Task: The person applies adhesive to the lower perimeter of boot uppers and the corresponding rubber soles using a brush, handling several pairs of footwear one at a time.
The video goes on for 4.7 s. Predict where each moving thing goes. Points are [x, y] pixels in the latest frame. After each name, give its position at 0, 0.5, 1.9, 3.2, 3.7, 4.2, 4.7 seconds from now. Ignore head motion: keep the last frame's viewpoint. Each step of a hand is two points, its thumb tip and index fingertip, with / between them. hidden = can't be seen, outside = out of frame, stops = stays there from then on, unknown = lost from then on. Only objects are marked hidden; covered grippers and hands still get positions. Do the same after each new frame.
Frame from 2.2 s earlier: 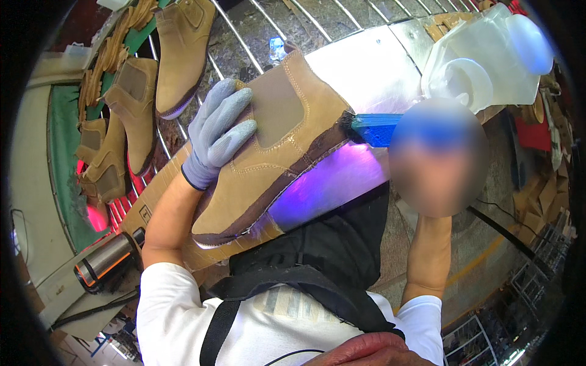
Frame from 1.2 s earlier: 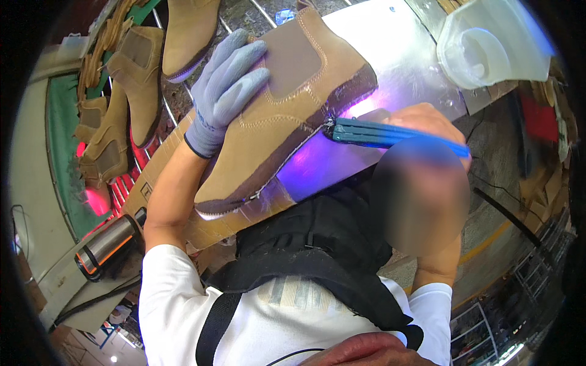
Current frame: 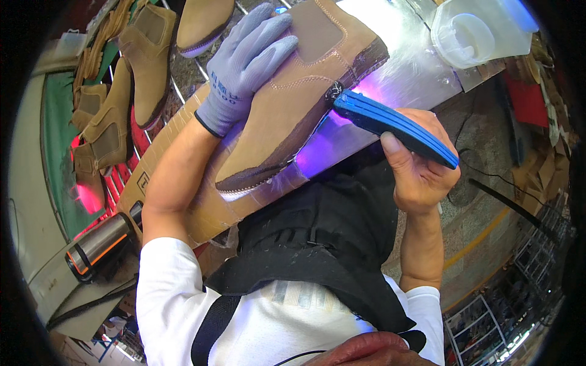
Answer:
tan suede ankle boot: [295, 91] [290, 99] [283, 30] [345, 36] [362, 49] [404, 45] [415, 42]
blue adhesive brush: [394, 126] [358, 173] [487, 45] [508, 104] [522, 132] [554, 186] [559, 179]
left hand: [279, 57]/[292, 34] [278, 58]/[294, 35] [284, 43]/outside outside outside outside [314, 48]/outside
right hand: [382, 136]/[393, 121] [345, 180]/[358, 163] [485, 47]/[486, 47] [515, 125]/[516, 86] [520, 161]/[529, 124] [547, 210]/[560, 162] [554, 188]/[568, 159]

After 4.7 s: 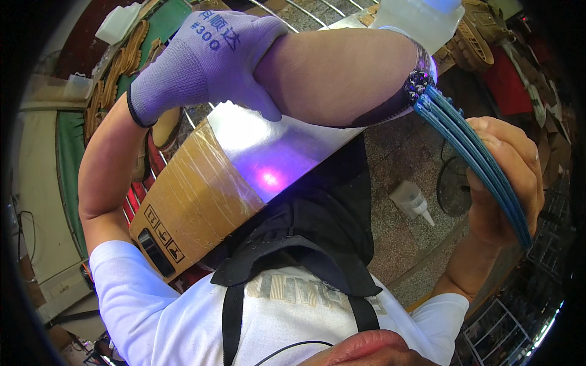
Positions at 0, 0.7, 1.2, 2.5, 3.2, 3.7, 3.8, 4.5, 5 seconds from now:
tan suede ankle boot: [334, 78] [311, 89] [293, 92] [269, 124] [267, 127] [265, 133] [270, 131] stops
blue adhesive brush: [476, 156] [442, 149] [430, 125] [409, 69] [365, 55] [326, 131] [326, 135] [303, 183] [306, 163]
left hand: [257, 103]/[286, 37] [257, 129]/[276, 59] [265, 122]/[268, 75] [259, 108]/[276, 91] [259, 118]/[276, 97] [251, 121]/[273, 94] [254, 119]/[273, 91] [263, 113]/[278, 91] [257, 109]/[273, 89]
right hand: [470, 167]/[487, 129] [438, 152]/[452, 122] [432, 123]/[428, 93] [420, 69]/[411, 65] [365, 67]/[363, 50] [323, 134]/[321, 112] [322, 142]/[320, 119] [312, 181]/[298, 158] [310, 162]/[297, 142]

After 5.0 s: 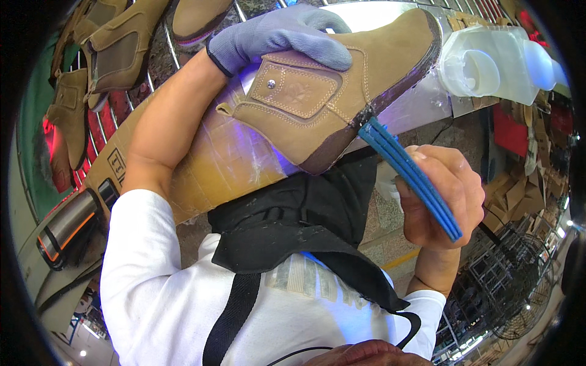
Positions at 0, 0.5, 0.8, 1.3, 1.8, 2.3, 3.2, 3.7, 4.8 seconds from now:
tan suede ankle boot: [334, 90] [338, 83] [344, 79] [351, 91] [341, 91] [340, 94] [332, 91] [315, 80] [364, 10]
blue adhesive brush: [410, 176] [447, 140] [445, 171] [467, 167] [450, 200] [456, 203] [457, 209] [452, 236] [449, 279]
left hand: [339, 63]/[352, 44] [351, 34]/[356, 33] [351, 30]/[365, 26] [372, 60]/[365, 29] [375, 47]/[370, 27] [385, 43]/[363, 38] [370, 26]/[361, 30] outside outside
right hand: [406, 171]/[418, 153] [448, 155]/[453, 136] [438, 172]/[450, 162] [446, 170]/[470, 163] [431, 193]/[455, 191] [438, 204]/[462, 191] [437, 213]/[460, 200] [433, 241]/[455, 218] [460, 266]/[484, 280]

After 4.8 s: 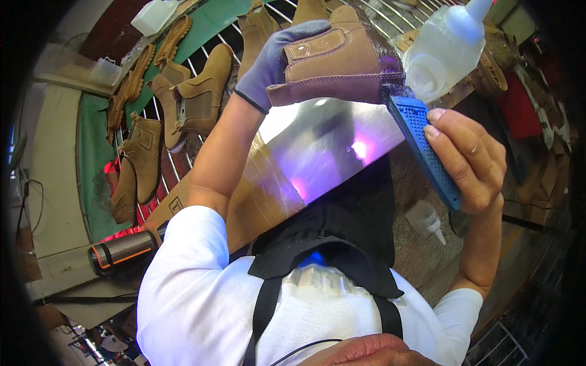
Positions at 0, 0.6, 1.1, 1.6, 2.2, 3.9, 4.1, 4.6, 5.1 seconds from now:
tan suede ankle boot: [337, 62] [326, 62] [321, 82] [318, 103] [317, 125] hidden hidden hidden hidden
blue adhesive brush: [423, 146] [405, 145] [433, 156] [436, 133] [397, 119] [395, 138] [364, 161] [396, 136] [395, 128]
left hand: [313, 31]/[332, 26] [307, 44]/[323, 32] [309, 44]/[327, 43] [314, 47]/[330, 53] [293, 105]/[317, 103] [280, 96]/[285, 98] [289, 106]/[292, 106] [288, 105]/[292, 104] [284, 107]/[289, 106]
right hand: [430, 142]/[434, 125] [418, 142]/[415, 129] [429, 155]/[435, 133] [437, 147]/[440, 120] [395, 127]/[402, 117] [400, 139]/[390, 141] [362, 161]/[361, 165] [409, 145]/[399, 140] [404, 132]/[395, 132]

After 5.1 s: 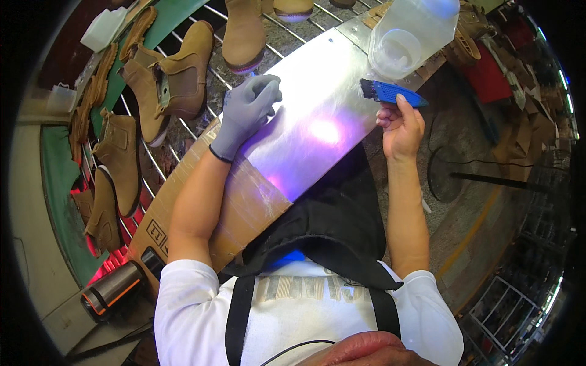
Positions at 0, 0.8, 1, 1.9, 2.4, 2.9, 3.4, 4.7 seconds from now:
blue adhesive brush: [392, 93] [402, 72] [384, 78] [378, 85] [383, 85] [380, 79] [380, 77] [423, 52]
tan suede ankle boot: [186, 73] [186, 73] [186, 73] [186, 73] [193, 75] [188, 62] [225, 93] [260, 140]
left hand: [275, 83]/[277, 82] [272, 88]/[275, 85] [273, 91]/[274, 86] [234, 15]/[235, 18] [219, 59]/[201, 61] [205, 52]/[180, 37] [148, 74]/[185, 52] [260, 116]/[264, 94]
right hand: [402, 97]/[392, 98] [414, 79]/[403, 77] [391, 79]/[382, 79] [384, 85]/[373, 86] [386, 85]/[376, 86] [385, 79]/[377, 82] [384, 78]/[377, 78] [419, 54]/[421, 55]

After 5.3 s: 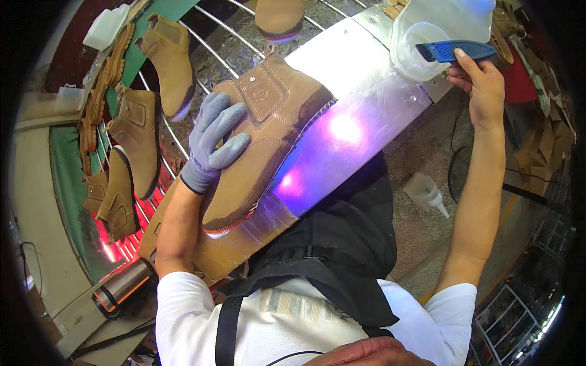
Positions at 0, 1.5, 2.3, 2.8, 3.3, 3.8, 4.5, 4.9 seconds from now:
blue adhesive brush: [455, 51] [365, 109] [353, 146] [345, 129] [348, 147] [342, 151] [344, 163] [320, 194]
tan suede ankle boot: [261, 137] [261, 146] [261, 145] [262, 146] [263, 148] [262, 149] [260, 152] [256, 157]
left hand: [245, 143]/[248, 131] [241, 153]/[245, 146] [241, 151]/[245, 143] [243, 143]/[246, 126] [244, 154]/[249, 138] [238, 155]/[243, 142] [236, 154]/[241, 144] [234, 153]/[235, 143]
right hand: [457, 50]/[453, 53] [366, 112]/[371, 100] [349, 145]/[346, 125] [339, 142]/[337, 135] [338, 156]/[343, 142] [333, 160]/[339, 146] [334, 170]/[342, 155] [310, 197]/[315, 184]

